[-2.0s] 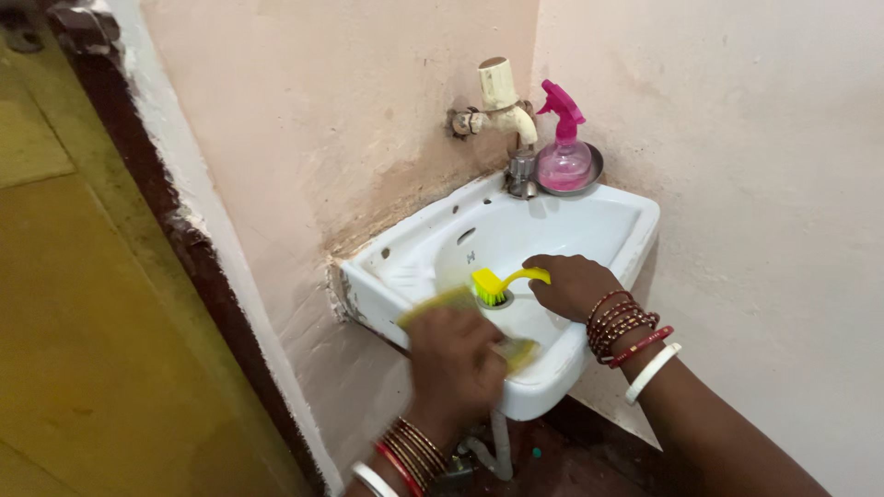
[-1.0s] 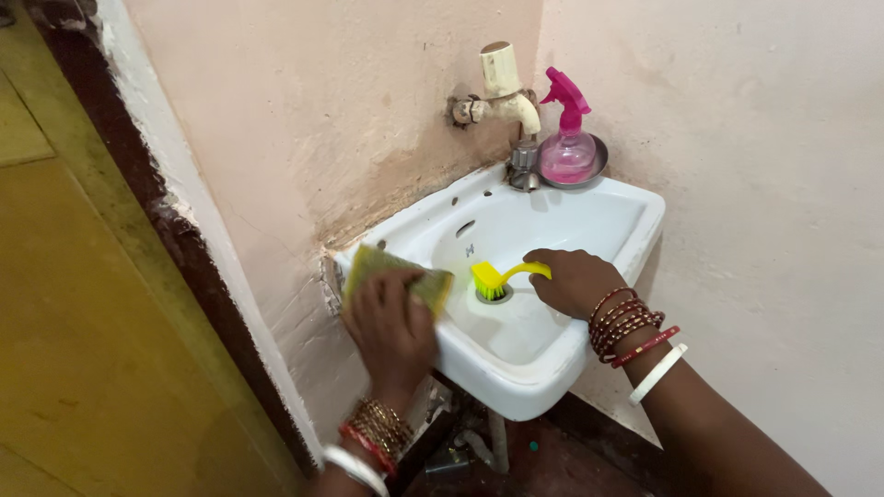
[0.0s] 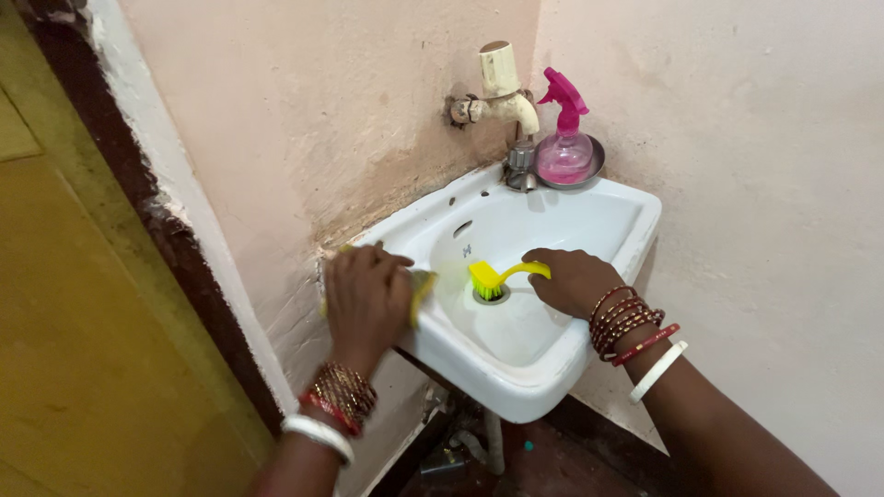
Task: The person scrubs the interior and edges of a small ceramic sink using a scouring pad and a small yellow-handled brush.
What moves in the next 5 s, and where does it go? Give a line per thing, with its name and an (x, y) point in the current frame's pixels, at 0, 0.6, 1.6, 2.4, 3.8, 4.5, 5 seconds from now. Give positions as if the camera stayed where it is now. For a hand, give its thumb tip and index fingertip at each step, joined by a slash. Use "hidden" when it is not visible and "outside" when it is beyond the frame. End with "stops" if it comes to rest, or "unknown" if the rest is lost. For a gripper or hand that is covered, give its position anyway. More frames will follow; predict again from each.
green and yellow scouring pad: (409, 287) (456, 323) (448, 289) (376, 272) (405, 272) (430, 289) (428, 314)
left hand: (394, 269)/(398, 265) (494, 316)/(476, 317) (462, 310)/(449, 283) (447, 304)/(430, 303) (433, 289)/(399, 303) (438, 307)/(431, 293) (466, 325)/(465, 322)

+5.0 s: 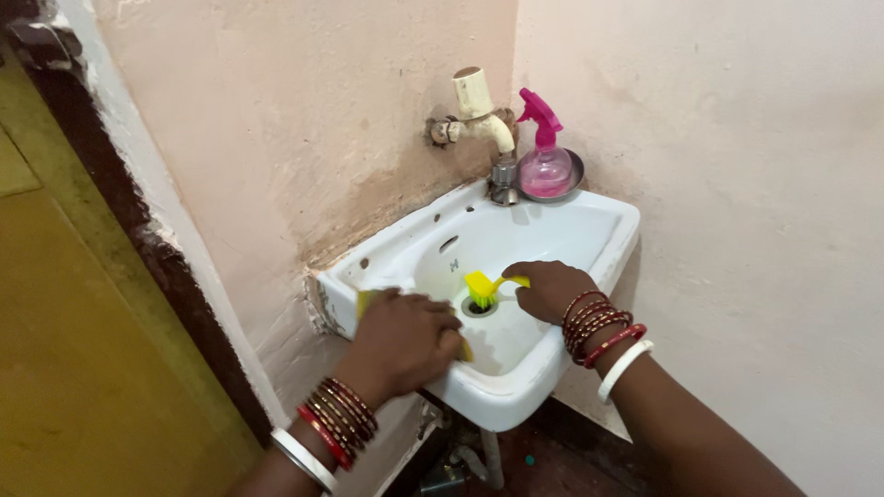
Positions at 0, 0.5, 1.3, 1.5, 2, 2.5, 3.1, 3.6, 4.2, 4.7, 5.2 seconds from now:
green and yellow scouring pad: (414, 324) (420, 322) (394, 284) (361, 282) (363, 287) (375, 289) (404, 307) (403, 268) (456, 341) (369, 287) (465, 352)
left hand: (451, 334)/(452, 332) (421, 327)/(430, 325) (418, 290)/(407, 303) (398, 283)/(385, 288) (416, 310)/(401, 287) (436, 305)/(411, 317) (442, 312)/(433, 313) (433, 295)/(437, 279) (470, 369)/(480, 346) (363, 292)/(372, 287) (486, 379)/(490, 359)

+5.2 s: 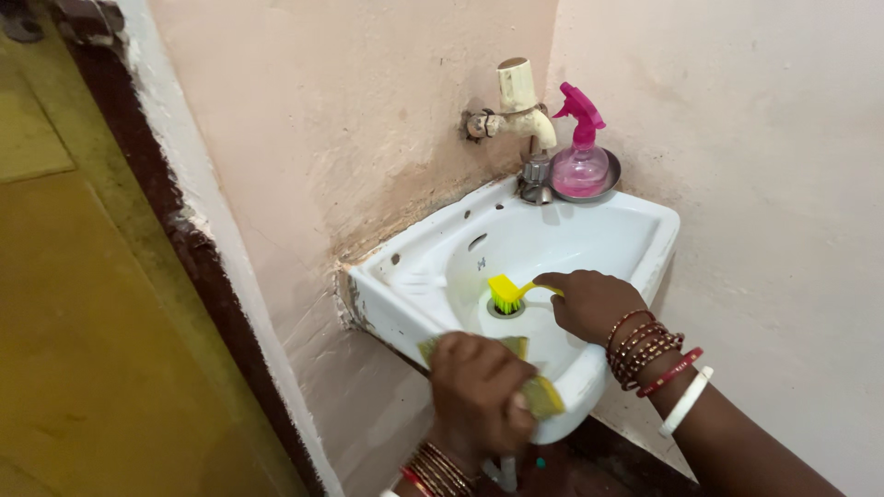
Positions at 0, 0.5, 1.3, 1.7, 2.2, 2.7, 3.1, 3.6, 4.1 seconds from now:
green and yellow scouring pad: (500, 362) (410, 282) (405, 319) (379, 299) (395, 283) (403, 263) (441, 235) (387, 299) (435, 300)
left hand: (523, 392)/(526, 370) (405, 287)/(413, 282) (405, 331)/(383, 304) (377, 306)/(355, 285) (432, 293)/(412, 265) (454, 292)/(449, 294) (476, 258)/(480, 233) (468, 322)/(444, 327) (447, 317)/(444, 299)

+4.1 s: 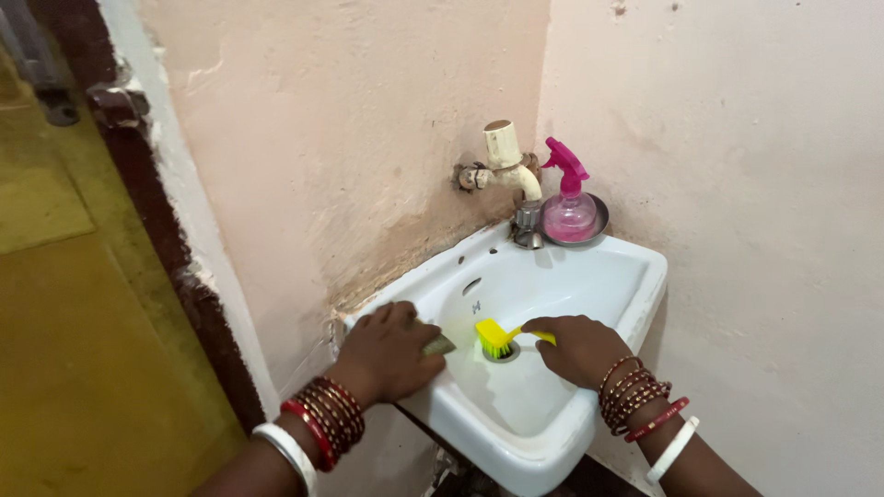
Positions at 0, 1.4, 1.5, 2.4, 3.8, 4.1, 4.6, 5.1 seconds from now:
green and yellow scouring pad: (431, 342) (433, 267) (428, 277) (430, 336) (424, 289) (445, 263) (471, 261) (494, 258)
left hand: (442, 359)/(440, 341) (462, 279)/(451, 267) (461, 292)/(446, 274) (436, 328)/(431, 315) (421, 314)/(428, 313) (470, 286)/(469, 282) (471, 287)/(464, 286) (490, 263)/(490, 261)
right hand: (539, 345)/(525, 330) (539, 348)/(518, 325) (541, 353)/(517, 321) (546, 353)/(520, 323) (535, 355)/(514, 330) (535, 355)/(513, 332) (531, 357)/(511, 335) (532, 354)/(509, 340)

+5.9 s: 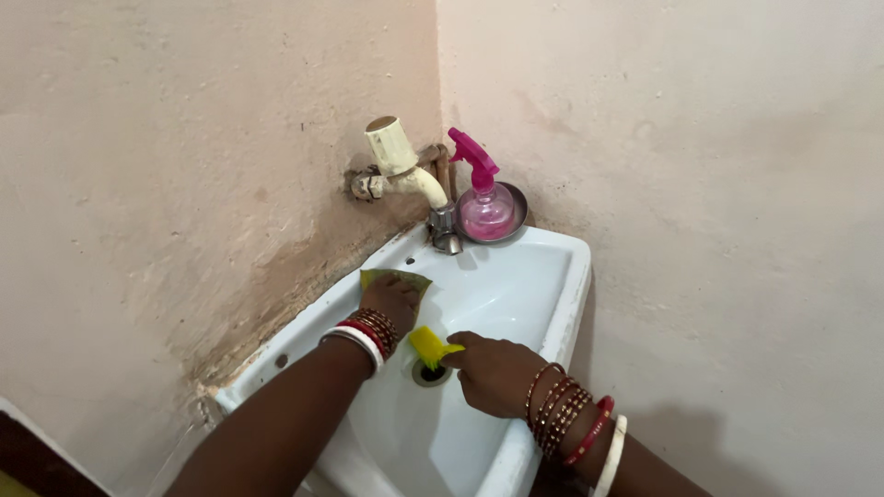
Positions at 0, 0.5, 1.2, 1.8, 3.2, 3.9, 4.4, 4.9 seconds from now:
green and yellow scouring pad: (395, 283) (390, 444) (344, 342) (325, 357) (346, 414) (412, 475) (308, 371) (317, 358)
left hand: (416, 304)/(416, 299) (390, 458)/(376, 427) (366, 373)/(363, 334) (354, 391)/(348, 360) (371, 445)/(366, 430) outside (349, 388)/(347, 392) (349, 380)/(345, 384)
right hand: (467, 376)/(446, 367) (471, 369)/(455, 362) (473, 360)/(463, 354) (474, 361)/(466, 355) (487, 364)/(471, 349) (489, 369)/(473, 358) (488, 368)/(473, 355) (484, 375)/(470, 360)

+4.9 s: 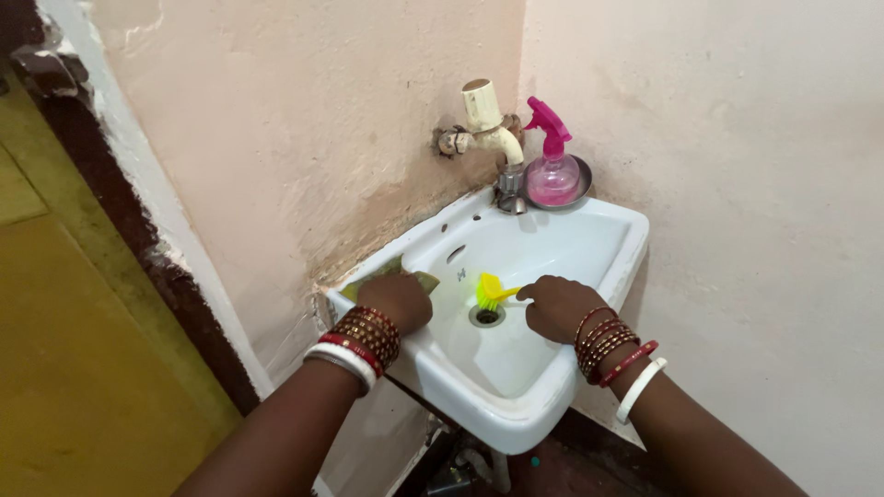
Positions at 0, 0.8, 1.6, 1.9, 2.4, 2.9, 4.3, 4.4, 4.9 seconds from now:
green and yellow scouring pad: (391, 279) (419, 287) (407, 284) (402, 301) (397, 297) (452, 338) (450, 331) (447, 328) (442, 325)
small yellow brush: (501, 293) (503, 290) (503, 291) (503, 292) (503, 298) (493, 302) (500, 305) (500, 304) (484, 306)
left hand: (417, 300)/(411, 305) (426, 335)/(419, 334) (423, 291)/(398, 301) (428, 324)/(437, 325) (400, 313)/(400, 317) (478, 365)/(472, 368) (475, 355)/(469, 355) (461, 347)/(458, 353) (458, 327)/(455, 340)
right hand: (534, 310)/(521, 299) (536, 305)/(520, 295) (535, 306)/(519, 288) (538, 309)/(525, 292) (524, 317)/(511, 295) (524, 346)/(500, 308) (510, 333)/(499, 303) (507, 334)/(498, 304) (518, 319)/(503, 291)

